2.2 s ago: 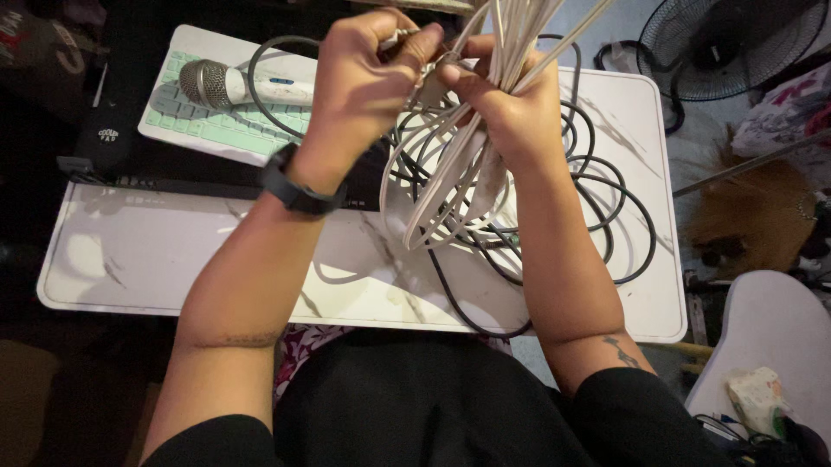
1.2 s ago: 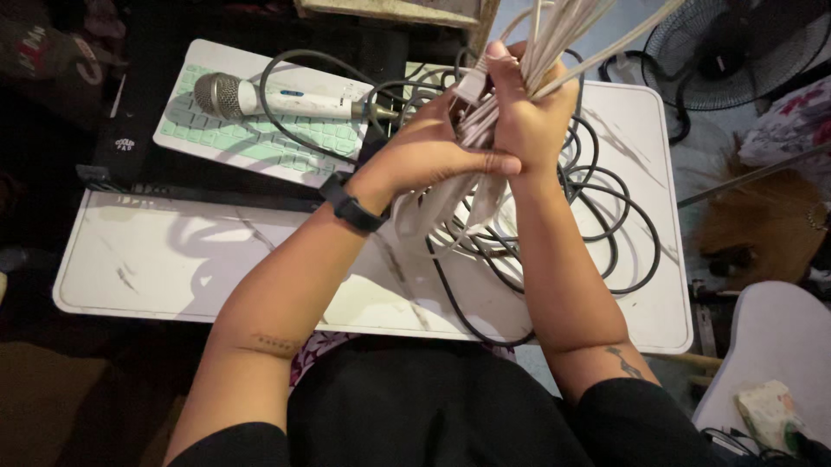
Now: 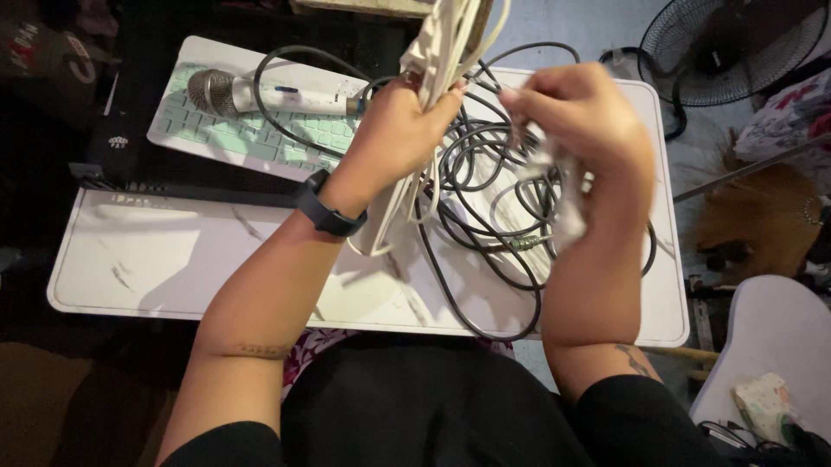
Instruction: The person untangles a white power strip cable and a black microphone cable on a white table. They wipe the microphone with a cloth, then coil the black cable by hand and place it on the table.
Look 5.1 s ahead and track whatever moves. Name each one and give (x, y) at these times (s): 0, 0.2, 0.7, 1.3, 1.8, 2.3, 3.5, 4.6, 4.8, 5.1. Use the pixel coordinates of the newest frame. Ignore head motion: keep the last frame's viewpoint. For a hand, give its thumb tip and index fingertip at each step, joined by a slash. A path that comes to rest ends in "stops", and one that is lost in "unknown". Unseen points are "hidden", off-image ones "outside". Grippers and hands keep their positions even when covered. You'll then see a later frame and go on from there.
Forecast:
white power strip with bundled cord: (418, 123) (420, 120) (433, 123) (482, 130) (479, 122) (454, 127) (425, 127) (456, 122) stops
white wiping cloth: (561, 188) (550, 169) (545, 167) (505, 170) (496, 159) (537, 141) (551, 140) (516, 174) (496, 189) (527, 192)
left hand: (457, 95)/(455, 92) (457, 86)/(460, 79) (462, 115)/(445, 121) (451, 48)/(446, 55) (504, 124)/(459, 78) (488, 114)/(481, 112) (459, 89)/(463, 79) (470, 121)/(464, 40) (458, 119)/(462, 41) (464, 132)/(463, 93)
right hand: (517, 102)/(526, 125) (515, 79)/(520, 105) (509, 86)/(482, 69) (540, 33)/(529, 57) (528, 28)/(517, 48) (593, 6)/(564, 38) (571, 48)/(553, 35) (493, 69)/(488, 90) (461, 90)/(454, 80) (470, 121)/(468, 122)

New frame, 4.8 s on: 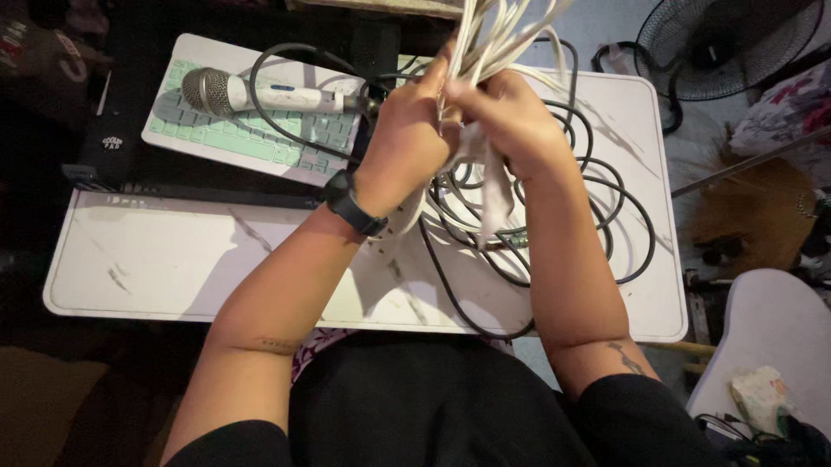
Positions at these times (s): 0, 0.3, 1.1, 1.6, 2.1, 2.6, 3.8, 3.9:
white power strip with bundled cord: (452, 110) (454, 115) (453, 128) (447, 131) (456, 144) (464, 138) stops
white wiping cloth: (491, 182) (522, 183) (531, 182) (512, 178) (525, 179) (565, 196) (552, 199) (565, 203)
left hand: (450, 111)/(452, 31) (457, 124)/(454, 85) (475, 125)/(466, 51) (465, 102)/(468, 74) (466, 65)/(476, 88) (491, 87)/(501, 56) (484, 71)/(500, 73) (485, 76)/(505, 65)
right hand: (452, 81)/(446, 71) (463, 112)/(460, 113) (489, 111)/(490, 126) (496, 107)/(495, 97) (493, 102)/(514, 91) (528, 90)/(510, 116) (527, 85)/(507, 113) (536, 79)/(524, 111)

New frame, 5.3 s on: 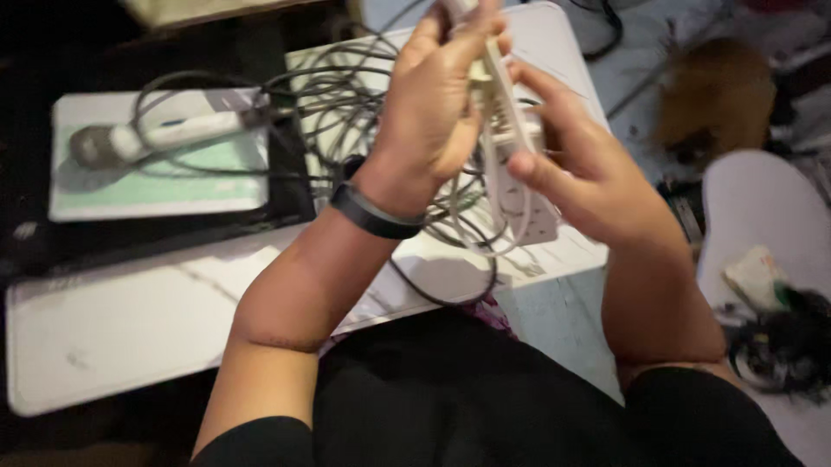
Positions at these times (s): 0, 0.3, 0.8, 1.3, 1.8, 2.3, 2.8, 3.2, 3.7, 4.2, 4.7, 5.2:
white power strip with bundled cord: (509, 136) (699, 194) (770, 210) (767, 293) (789, 420) (789, 420) hidden hidden hidden hidden hidden hidden
white wiping cloth: hidden (397, 158) (397, 158) (397, 158) (397, 158) (543, 111) (467, 91) (322, 108) (161, 126) (256, 62) (266, 106) (165, 128)
white microphone with mesh head: (158, 136) (158, 136) (158, 136) (158, 136) (158, 136) (158, 136) (158, 136) (188, 102) (222, 109) (123, 102) (103, 108) (85, 117)
left hand: (487, 7)/outside (785, 68)/(767, 75) (790, 257)/(792, 186) (759, 269)/(761, 208) outside (504, 150)/(520, 86) (174, 108)/(131, 58) (192, 130)/(129, 73) (121, 108)/(117, 83) (75, 115)/(54, 83) (34, 120)/(11, 91) (59, 138)/(39, 100)
right hand: (517, 166)/(517, 77) (698, 179)/(764, 118) (774, 204)/(825, 196) (800, 276)/(818, 275) (787, 203)/(820, 192) (530, 151)/(526, 125) (499, 64)/(494, 54) unknown

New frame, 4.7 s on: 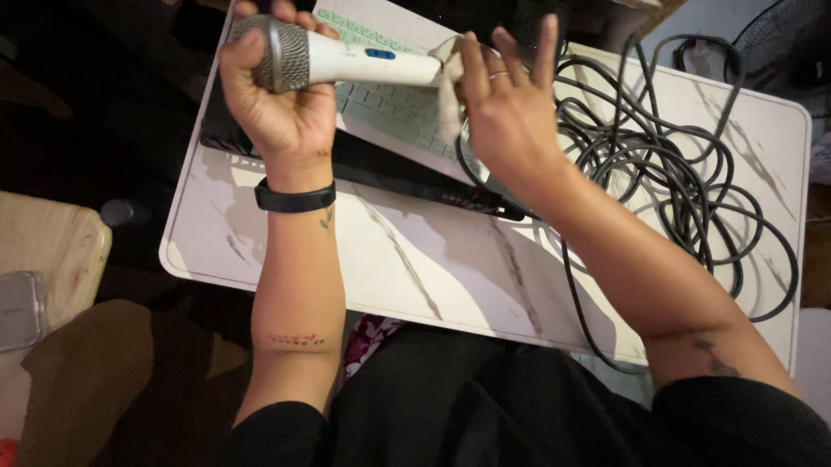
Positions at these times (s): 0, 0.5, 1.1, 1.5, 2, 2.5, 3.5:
white wiping cloth: (451, 88) (350, 79) (360, 50) (461, 83) (376, 100) (395, 109) (428, 99)
white microphone with mesh head: (351, 60) (343, 67) (358, 82) (352, 76) (351, 69) (345, 74) (350, 81)
left hand: (259, 42)/(250, 6) (280, 69)/(275, 26) (314, 53)/(321, 40) (250, 38)/(266, 40) (272, 24)/(297, 20) (266, 33)/(287, 31) (262, 49)/(277, 40)
right hand: (468, 91)/(468, 30) (364, 83)/(370, 18) (375, 50)/(381, 54) (478, 98)/(450, 73) (391, 104)/(378, 31) (386, 73)/(394, 67) (427, 64)/(442, 78)

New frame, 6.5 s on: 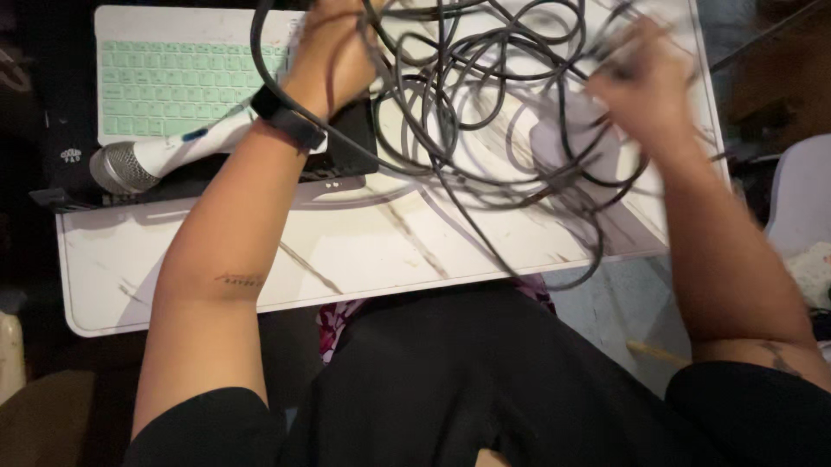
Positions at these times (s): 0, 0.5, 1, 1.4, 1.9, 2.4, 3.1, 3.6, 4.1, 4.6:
white wiping cloth: (578, 136) (480, 122) (337, 102) (440, 33) (433, 19) (322, 119) (325, 94) (372, 74) (502, 11) outside
white microphone with mesh head: (179, 147) (179, 147) (179, 147) (273, 186) (234, 175) (169, 133) (236, 143) (163, 162) (106, 183) (181, 181)
black microphone cable: (487, 91) (524, 98) (524, 98) (524, 98) (524, 98) (492, 69) (488, 71) (463, 105) (510, 100) (509, 96)
right hand: (598, 78)/(623, 38) (643, 16)/(660, 1) (368, 180)/(334, 137) (456, 18)/(453, 32) outside (306, 86)/(291, 55) (316, 45)/(302, 28) (369, 40)/(354, 26) outside outside

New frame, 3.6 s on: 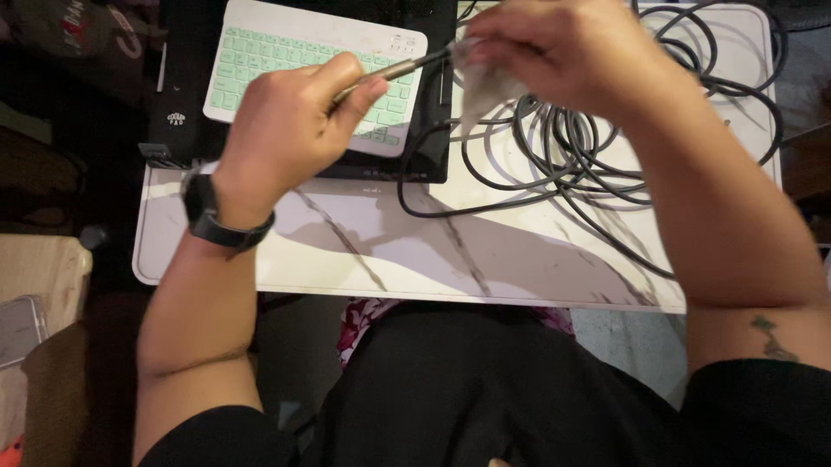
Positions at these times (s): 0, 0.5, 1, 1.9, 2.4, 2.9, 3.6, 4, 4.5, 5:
white wiping cloth: (483, 88) (616, 45) (634, 22) (618, 44) (644, 20) outside (603, 55) (589, 68) (551, 24) (732, 3)
white microphone with mesh head: (266, 136) (210, 145) (281, 156) (261, 156) (292, 128) (257, 36) outside outside stops
black microphone cable: (584, 136) (610, 136) (609, 131) (618, 137) (628, 131) (639, 125) (670, 123) (691, 105) (684, 96) (614, 98)
left hand: (381, 86)/(348, 96) (337, 91)/(298, 101) (407, 110)/(386, 109) (345, 103)/(330, 117) (315, 35)/(320, 66) (405, 27)/(367, 30) outside outside (470, 59)/outside (392, 32)/(400, 10)
right hand: (489, 54)/(478, 39) (664, 18)/(664, 18) (637, 3)/outside (658, 33)/(655, 30) unknown

